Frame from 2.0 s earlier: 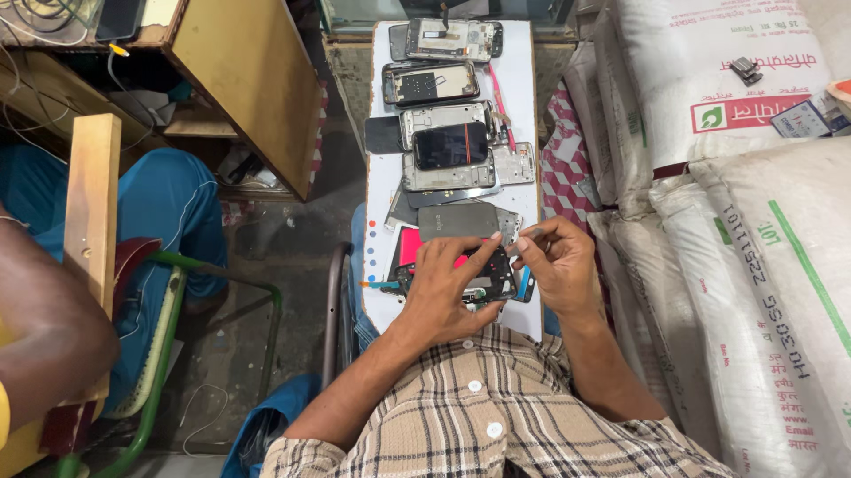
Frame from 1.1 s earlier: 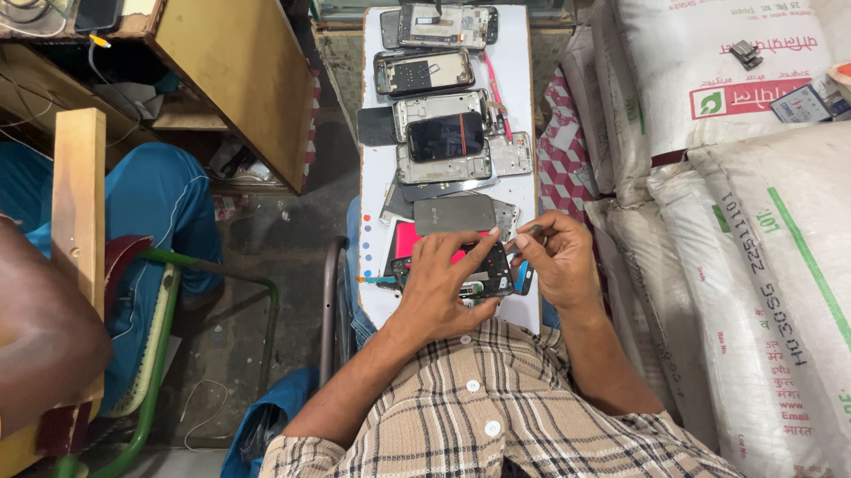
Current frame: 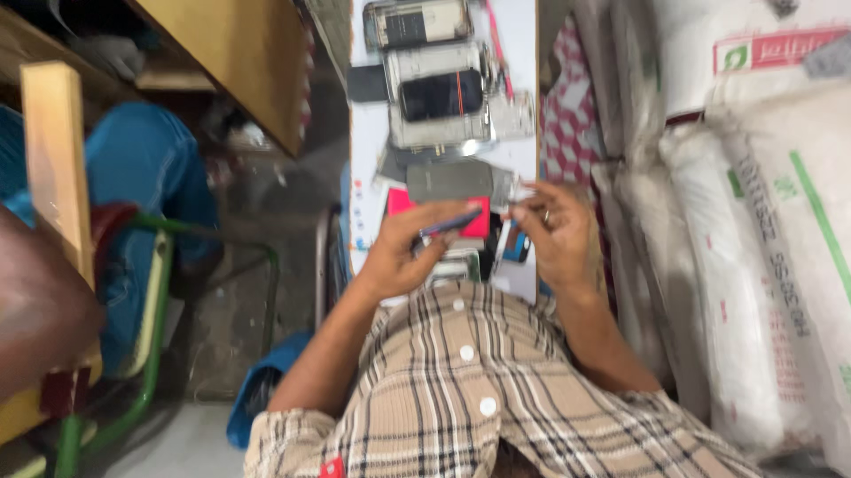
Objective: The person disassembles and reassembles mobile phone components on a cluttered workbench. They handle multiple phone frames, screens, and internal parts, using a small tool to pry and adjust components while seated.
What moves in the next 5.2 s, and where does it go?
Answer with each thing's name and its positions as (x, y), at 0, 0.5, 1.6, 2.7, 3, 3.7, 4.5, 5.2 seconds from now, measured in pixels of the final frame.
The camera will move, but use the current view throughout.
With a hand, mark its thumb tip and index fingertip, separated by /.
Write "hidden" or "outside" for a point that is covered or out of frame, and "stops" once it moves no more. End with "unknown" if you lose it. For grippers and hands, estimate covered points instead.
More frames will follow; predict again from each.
black plastic phone frame: (449, 224) (451, 227) (456, 232) (459, 241) (459, 240) (455, 233) stops
small thin metal pry tool: (512, 206) (506, 215) (486, 224) (488, 233) (487, 231) (483, 227) (483, 223) (482, 218)
left hand: (452, 234)/(469, 202) (470, 233)/(470, 219) (475, 240)/(474, 226) (477, 245)/(482, 232) (480, 247)/(482, 233) (480, 241)/(473, 227) (477, 235)/(473, 220) (477, 234)/(469, 222)
right hand: (518, 211)/(524, 187) (514, 218)/(519, 211) (490, 229)/(494, 220) (490, 235)/(497, 231) (487, 235)/(493, 233) (491, 234)/(492, 228) (489, 220)/(492, 212) (487, 221)/(496, 211)

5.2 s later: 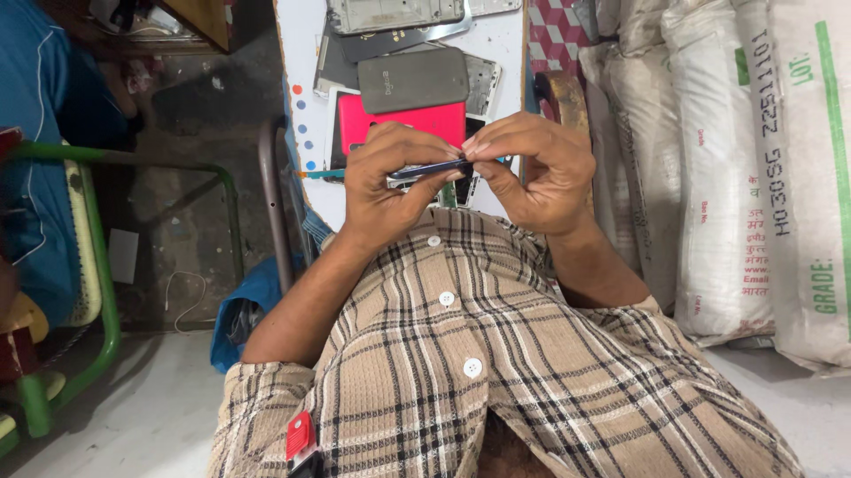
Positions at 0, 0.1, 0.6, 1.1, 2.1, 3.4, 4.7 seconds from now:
black plastic phone frame: (429, 169) (427, 166) (431, 173) (433, 172) (433, 162) (437, 165) (413, 148)
small thin metal pry tool: (467, 157) (464, 151) (469, 162) (469, 165) (469, 149) (494, 141) hidden
left hand: (460, 174)/(449, 160) (458, 176)/(447, 163) (459, 183)/(452, 168) (460, 179)/(452, 166) (460, 171)/(451, 158) (457, 174)/(451, 157) (373, 154)/(343, 91)
right hand: (473, 160)/(484, 147) (473, 161)/(481, 152) (479, 168)/(488, 161) (474, 168)/(484, 166) (479, 152)/(486, 141) (507, 144)/(516, 135) (452, 178)/(473, 169)

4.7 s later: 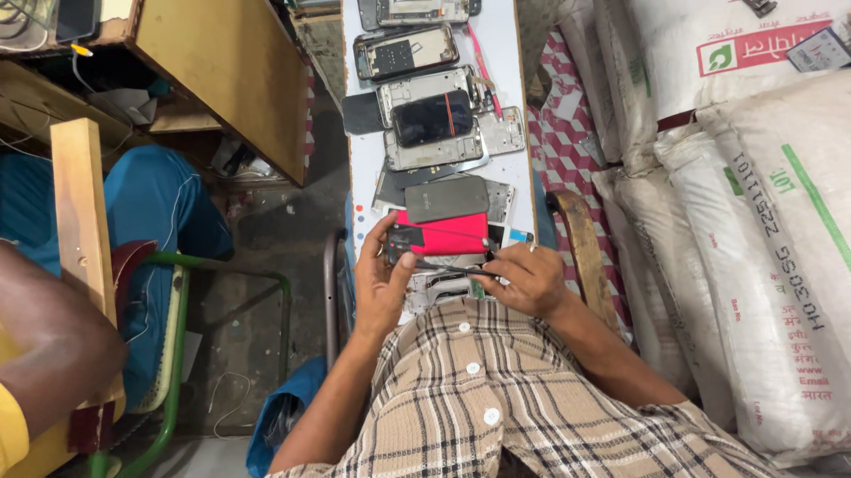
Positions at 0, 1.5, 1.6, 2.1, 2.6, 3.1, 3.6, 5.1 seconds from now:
black plastic phone frame: (443, 252) (452, 270) (452, 267) (453, 264) (460, 262) (456, 258) (458, 272) (459, 232)
left hand: (412, 255)/(392, 213) (425, 274)/(421, 252) (425, 272)/(420, 248) (416, 258)/(412, 248) (427, 281)/(408, 233) (418, 282)/(368, 219) (404, 288)/(362, 236) (428, 290)/(385, 229)
right hand: (474, 274)/(490, 267) (505, 249)/(511, 250) (505, 246)/(511, 249) (508, 240)/(516, 246) (518, 235)/(525, 245) (524, 216)/(537, 220) (540, 229)/(549, 229) (496, 268)/(510, 212)

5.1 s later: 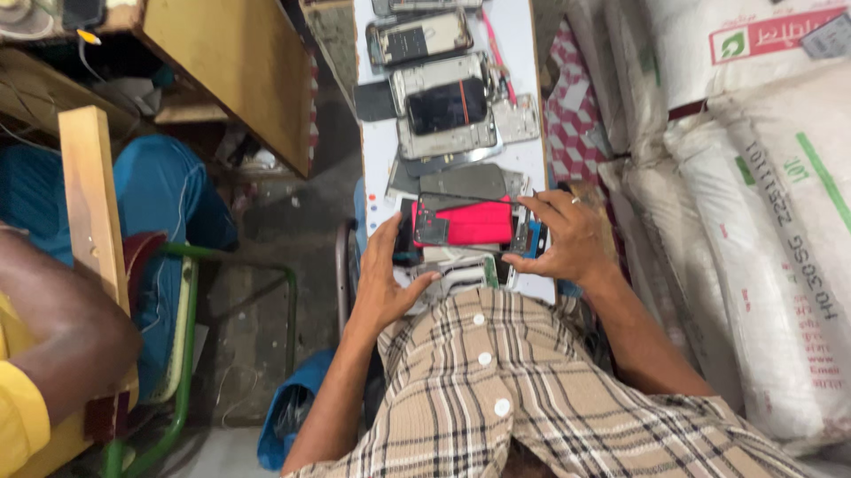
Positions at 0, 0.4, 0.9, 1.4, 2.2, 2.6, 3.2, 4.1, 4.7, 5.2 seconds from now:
blue-backed phone screen: (533, 239) (533, 239) (533, 239) (533, 239) (533, 239) (533, 239) (533, 239) (533, 239) (531, 247) (542, 256)
white work board: (455, 139) (455, 139) (455, 139) (447, 159) (447, 154) (452, 151) (476, 166) (449, 163) stops
left hand: (437, 281)/(394, 219) (430, 280)/(393, 222) (411, 279)/(368, 230) (372, 271)/(372, 264) (376, 268)/(372, 259) (377, 265)/(378, 255) (382, 270)/(384, 256) (435, 271)/(402, 235) (471, 290)/(452, 215) (472, 284)/(456, 216)
right hand: (506, 259)/(521, 204) (505, 248)/(533, 189) (551, 235)/(562, 225) (549, 246)/(545, 259) (553, 238)/(549, 250) (557, 236)/(554, 253) (564, 235)/(558, 247) (567, 248)/(570, 239) (528, 278)/(537, 230) (556, 282)/(570, 232)

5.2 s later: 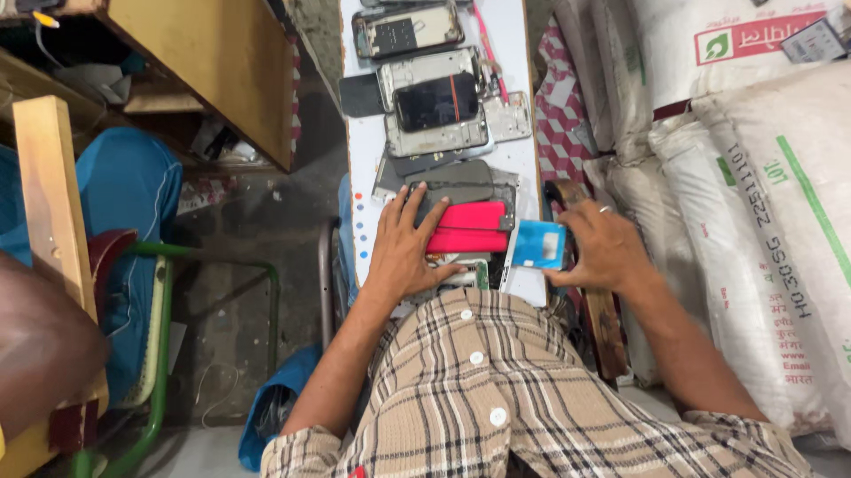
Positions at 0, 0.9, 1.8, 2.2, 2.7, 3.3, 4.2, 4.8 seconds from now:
blue-backed phone screen: (539, 244) (583, 226) (473, 177) (457, 213) (441, 235) (460, 289) (476, 266) (477, 281)
left hand: (461, 272)/(445, 201) (457, 262)/(436, 209) (436, 246)/(412, 188) (432, 209)/(410, 170) (416, 205)/(403, 176) (443, 237)/(439, 229) (444, 216)/(460, 218) (465, 238)/(465, 217)
right hand: (547, 270)/(563, 219) (607, 251)/(651, 189) (517, 227)/(552, 157) (479, 277)/(533, 210) (520, 250)/(518, 224) (581, 187)/(535, 192) (500, 216)/(503, 221) (490, 233)/(491, 223)

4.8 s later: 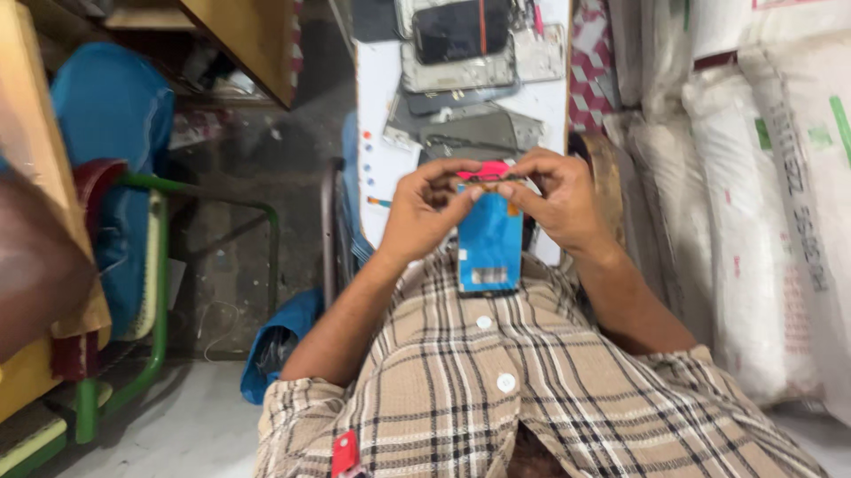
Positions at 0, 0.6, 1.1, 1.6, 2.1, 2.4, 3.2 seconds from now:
blue-backed phone screen: (489, 239) (485, 236) (484, 237) (478, 242) (476, 232) (451, 202) (477, 208)
left hand: (476, 190)/(478, 166) (484, 194)/(489, 186) (480, 191)/(488, 185) (467, 192)/(481, 193) (467, 186)/(476, 195) (411, 170)/(431, 177) (444, 168)/(456, 171)
right hand: (504, 184)/(506, 174) (514, 201)/(506, 183) (513, 189)/(507, 173) (527, 179)/(508, 178) (509, 179)/(501, 182) (689, 155)/(615, 148) (525, 186)/(518, 177)

